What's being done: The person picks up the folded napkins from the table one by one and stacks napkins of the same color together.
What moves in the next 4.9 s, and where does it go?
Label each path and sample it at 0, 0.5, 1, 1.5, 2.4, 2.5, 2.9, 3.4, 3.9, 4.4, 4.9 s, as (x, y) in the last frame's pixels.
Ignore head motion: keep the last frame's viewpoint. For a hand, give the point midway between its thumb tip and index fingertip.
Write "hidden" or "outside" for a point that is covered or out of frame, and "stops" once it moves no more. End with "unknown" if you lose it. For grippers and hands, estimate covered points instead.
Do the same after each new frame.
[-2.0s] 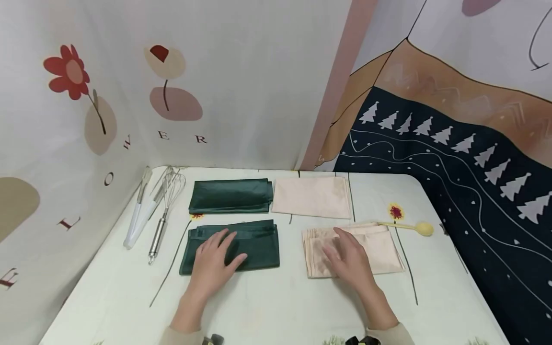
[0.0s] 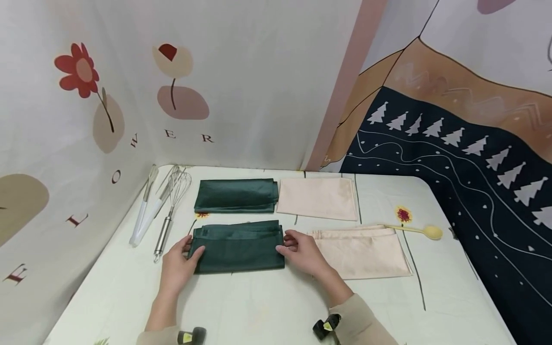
folded dark green napkin: (238, 246) (238, 247) (237, 246) (235, 247) (238, 247) (238, 247) (238, 246) (237, 241) (237, 229) (238, 220) (237, 210)
left hand: (187, 242) (190, 241) (189, 237) (188, 234) (193, 242) (192, 243) (191, 246) (188, 242) (189, 228) (190, 218) (190, 207)
right hand: (272, 239) (270, 237) (261, 242) (271, 230) (264, 246) (265, 247) (267, 245) (268, 240) (269, 229) (268, 219) (266, 211)

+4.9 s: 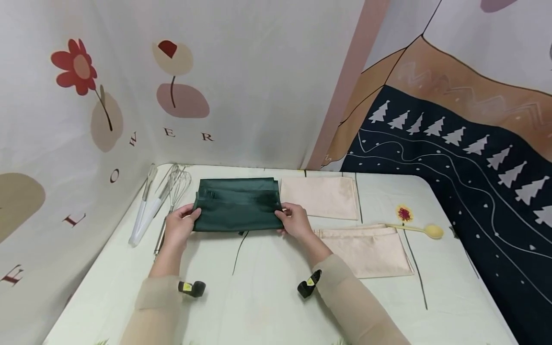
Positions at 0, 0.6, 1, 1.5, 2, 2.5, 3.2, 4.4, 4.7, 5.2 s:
folded dark green napkin: (238, 210) (238, 202) (238, 197) stops
left hand: (190, 206) (192, 199) (191, 193) (192, 190) (192, 187) (190, 193) (198, 194) (244, 228) (250, 230) (267, 232)
right hand: (267, 210) (265, 201) (264, 196) (265, 194) (264, 190) (267, 192) (281, 196) (328, 225) (339, 230) (367, 233)

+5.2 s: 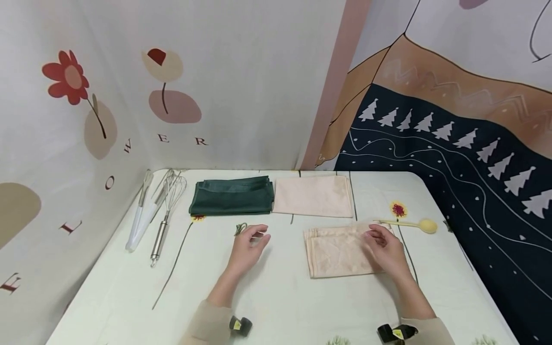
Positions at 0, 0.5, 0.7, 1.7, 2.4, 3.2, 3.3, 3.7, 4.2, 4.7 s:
folded pale pink napkin: (355, 250) (355, 250) (355, 250) (356, 252) (355, 252) (353, 251) (353, 251) (350, 246) (341, 237) (330, 227)
left hand: (261, 232) (280, 235) (289, 238) (311, 247) (312, 247) (306, 250) (305, 249) (301, 246) (292, 235) (284, 224)
right hand: (360, 231) (379, 231) (384, 236) (383, 244) (382, 249) (383, 257) (382, 256) (379, 250) (370, 240) (360, 230)

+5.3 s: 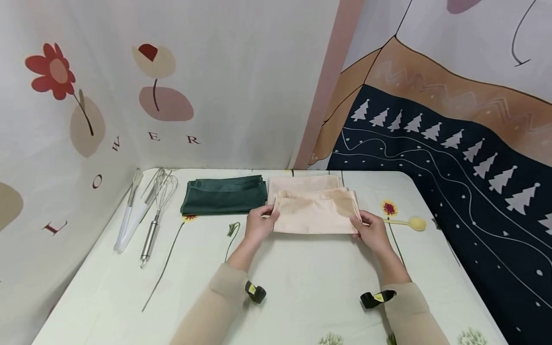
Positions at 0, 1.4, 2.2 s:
folded pale pink napkin: (316, 212) (306, 194) (307, 194)
left hand: (270, 210) (265, 186) (260, 192)
right hand: (344, 216) (331, 194) (337, 199)

